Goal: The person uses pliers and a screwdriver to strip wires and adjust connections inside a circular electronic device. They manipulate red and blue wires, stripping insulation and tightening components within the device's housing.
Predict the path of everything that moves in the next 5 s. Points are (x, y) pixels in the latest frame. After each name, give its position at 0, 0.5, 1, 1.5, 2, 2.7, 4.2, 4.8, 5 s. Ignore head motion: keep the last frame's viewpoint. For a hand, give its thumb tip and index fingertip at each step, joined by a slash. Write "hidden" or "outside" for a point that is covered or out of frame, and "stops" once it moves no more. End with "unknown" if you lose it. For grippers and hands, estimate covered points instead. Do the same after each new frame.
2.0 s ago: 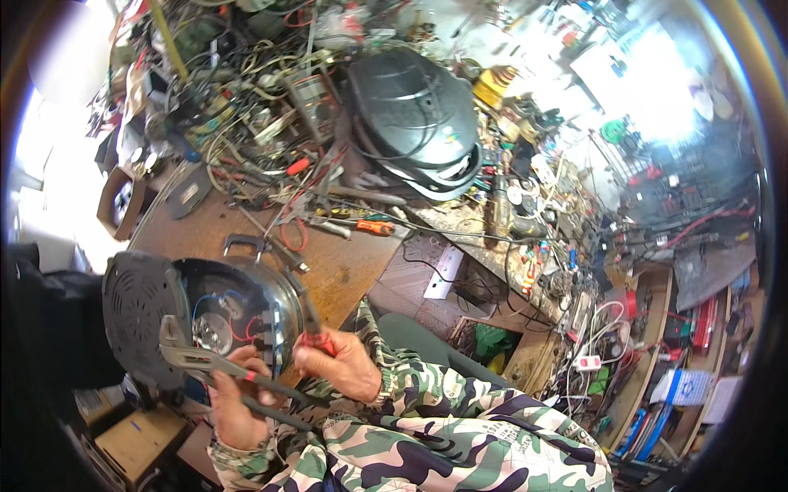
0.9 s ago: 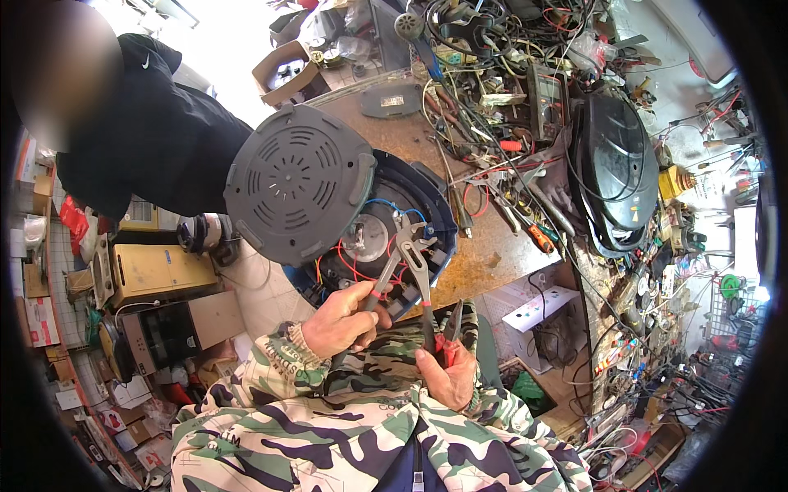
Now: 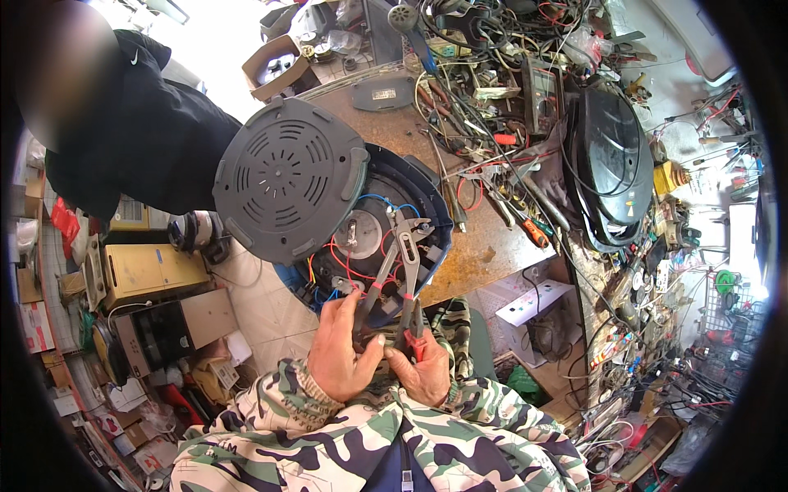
red-handled needle-nose pliers: (416, 338) (420, 336) (422, 328) (430, 308) (433, 309) (435, 305) (441, 270) (451, 258) (458, 254)
left hand: (377, 343)/(358, 291) (402, 369)/(353, 304) (406, 352)/(359, 303) (417, 345)/(357, 305) (417, 350)/(363, 310) (398, 343)/(356, 308) (391, 347)/(364, 317) stops
right hand: (384, 349)/(397, 338) (391, 354)/(395, 338) (405, 351)/(413, 344) (410, 335)/(410, 331) (414, 337)/(407, 330) (421, 319)/(419, 325) (450, 280)/(427, 302) (453, 271)/(461, 295) (459, 268)/(473, 289)

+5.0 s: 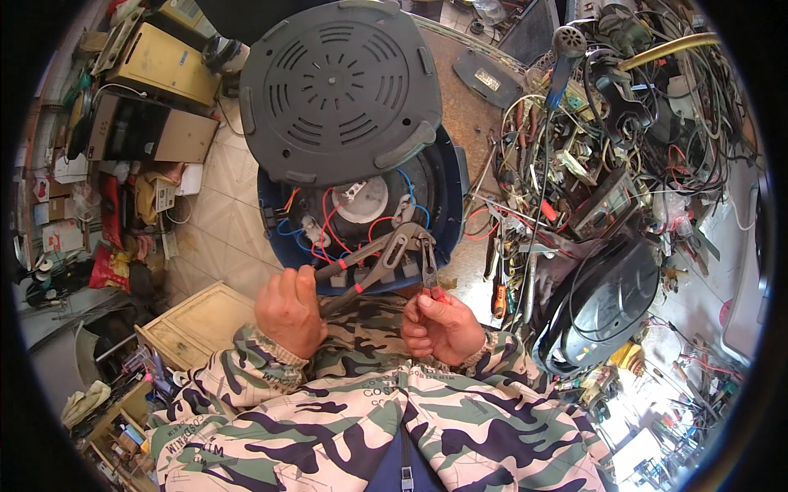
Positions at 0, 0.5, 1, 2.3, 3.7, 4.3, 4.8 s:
grey tongue-and-groove pliers: (382, 253) (374, 258) (349, 247) (305, 169) (361, 224) (416, 277) (529, 281)
red-handled needle-nose pliers: (433, 288) (444, 300) (469, 267) (477, 241) stops
left hand: (314, 309)/(311, 268) (309, 313)/(306, 267) (297, 302)/(297, 261) (279, 240)/(269, 194) (325, 294)/(303, 255) (339, 309)/(342, 285) (242, 182)/(245, 167)
right hand: (423, 293)/(418, 318) (429, 317)/(415, 321) (456, 271)/(462, 270) (494, 403)/(515, 403) (505, 370)/(524, 365) (343, 339)/(353, 305) (509, 328)/(508, 332)

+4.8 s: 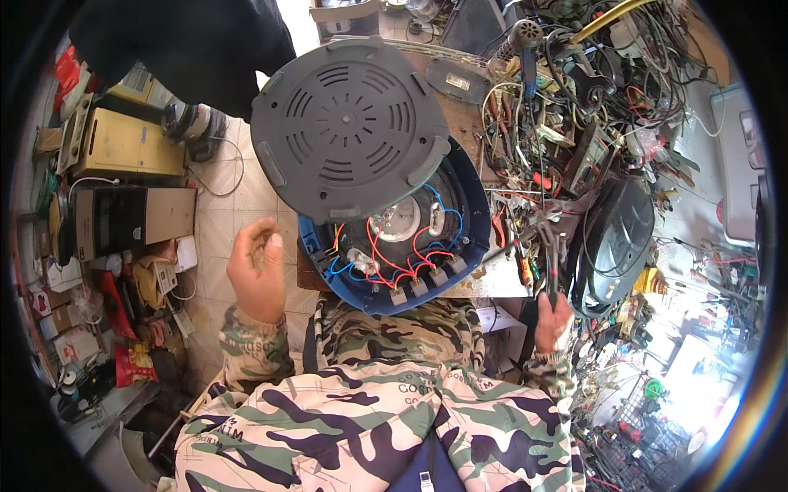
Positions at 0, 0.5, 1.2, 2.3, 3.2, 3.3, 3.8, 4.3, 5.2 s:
grey tongue-and-groove pliers: (549, 246) (523, 219) (508, 217) stops
red-handled needle-nose pliers: (492, 227) (492, 227) (488, 225) (517, 218) (499, 352) (484, 350) (483, 332) (479, 285) (482, 266)
left hand: (278, 238)/(275, 223) (364, 281)/(364, 270) (363, 268)/(363, 264) (388, 280)/(382, 274) (406, 314)/(404, 294) (411, 315)/(410, 293) (411, 307)/(413, 292) (417, 306)/(415, 294) (439, 285)/(417, 283)
right hand: (546, 291)/(545, 296) (520, 235)/(531, 229) (470, 252)/(474, 255) (510, 217)/(516, 228) (486, 363)/(488, 345) (471, 361)/(473, 347) (477, 346)/(483, 331) (491, 296)/(496, 292) (485, 274)/(499, 267)

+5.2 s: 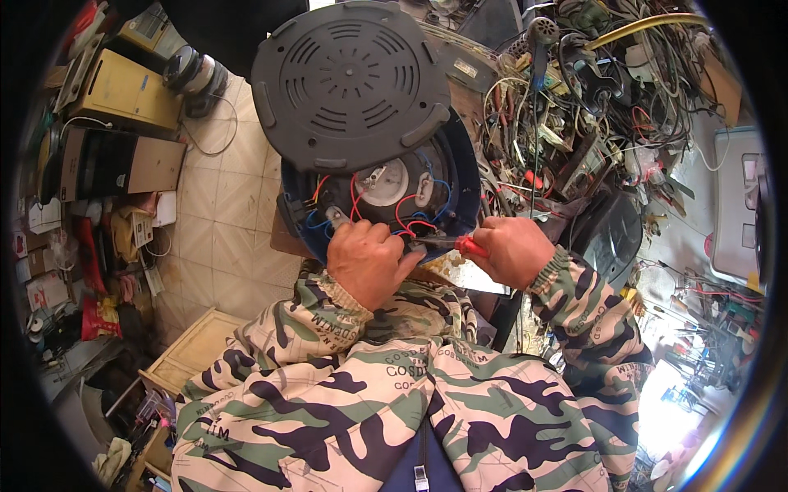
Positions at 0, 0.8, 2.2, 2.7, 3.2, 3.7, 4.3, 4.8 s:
red-handled needle-nose pliers: (464, 245) (466, 244) (455, 249) (453, 247) (448, 248) (447, 251) (447, 267) (440, 258)
left hand: (417, 259)/(394, 254) (421, 254)/(398, 262) (424, 254)/(400, 254) (425, 255)/(396, 257) (423, 255)/(395, 255) (425, 253)/(402, 254) (404, 270)/(380, 262) (411, 268)/(382, 270)
right hand: (466, 255)/(481, 251) (469, 264)/(478, 261) (467, 259)/(475, 254) (460, 264)/(469, 259) (467, 263)/(474, 254) (459, 264)/(466, 262) (465, 281)/(470, 268) (454, 268)/(461, 264)

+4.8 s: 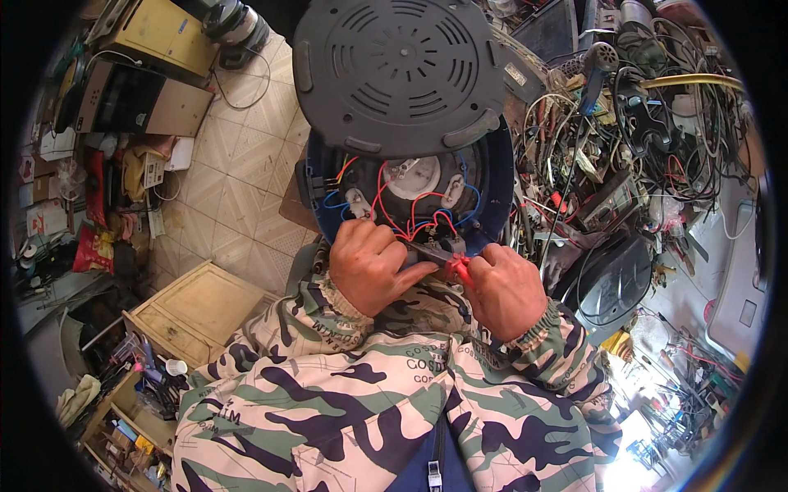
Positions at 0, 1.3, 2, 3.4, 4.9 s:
red-handled needle-nose pliers: (456, 264) (454, 261) (462, 261) (491, 275) hidden
left hand: (424, 268)/(395, 265) (423, 267)/(395, 266) (414, 268)/(392, 270) (423, 277)/(413, 248) (411, 271)/(427, 248)
right hand: (467, 278)/(475, 274) (464, 276)/(476, 271) (476, 281)/(483, 272) (493, 291)/(506, 291) (462, 299)/(465, 290)

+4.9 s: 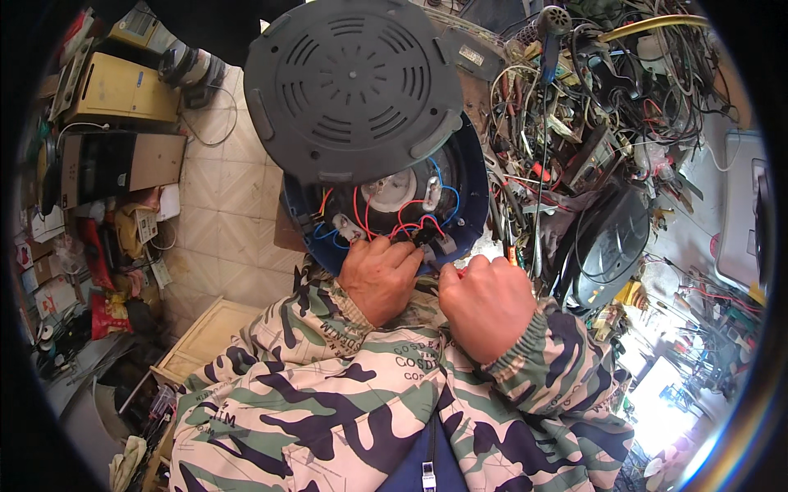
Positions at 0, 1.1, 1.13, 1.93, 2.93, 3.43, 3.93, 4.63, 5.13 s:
red-handled needle-nose pliers: hidden (409, 313) (409, 313) (444, 291) hidden hidden hidden (453, 301) (450, 305)
left hand: (410, 275)/(420, 251) (386, 269)/(416, 245) (387, 269)/(417, 244) (399, 274)/(426, 250) (413, 276)/(429, 255) (418, 277)/(431, 260) (411, 278)/(417, 263) (403, 275)/(416, 251) (403, 277)/(415, 258)
right hand: (461, 295)/(462, 285) (403, 324)/(410, 311) (403, 324)/(414, 309) (439, 309)/(447, 294) (434, 306)/(440, 294) (438, 304)/(445, 286) (426, 286)/(430, 276) (450, 313)/(459, 300) (437, 307)/(439, 297)

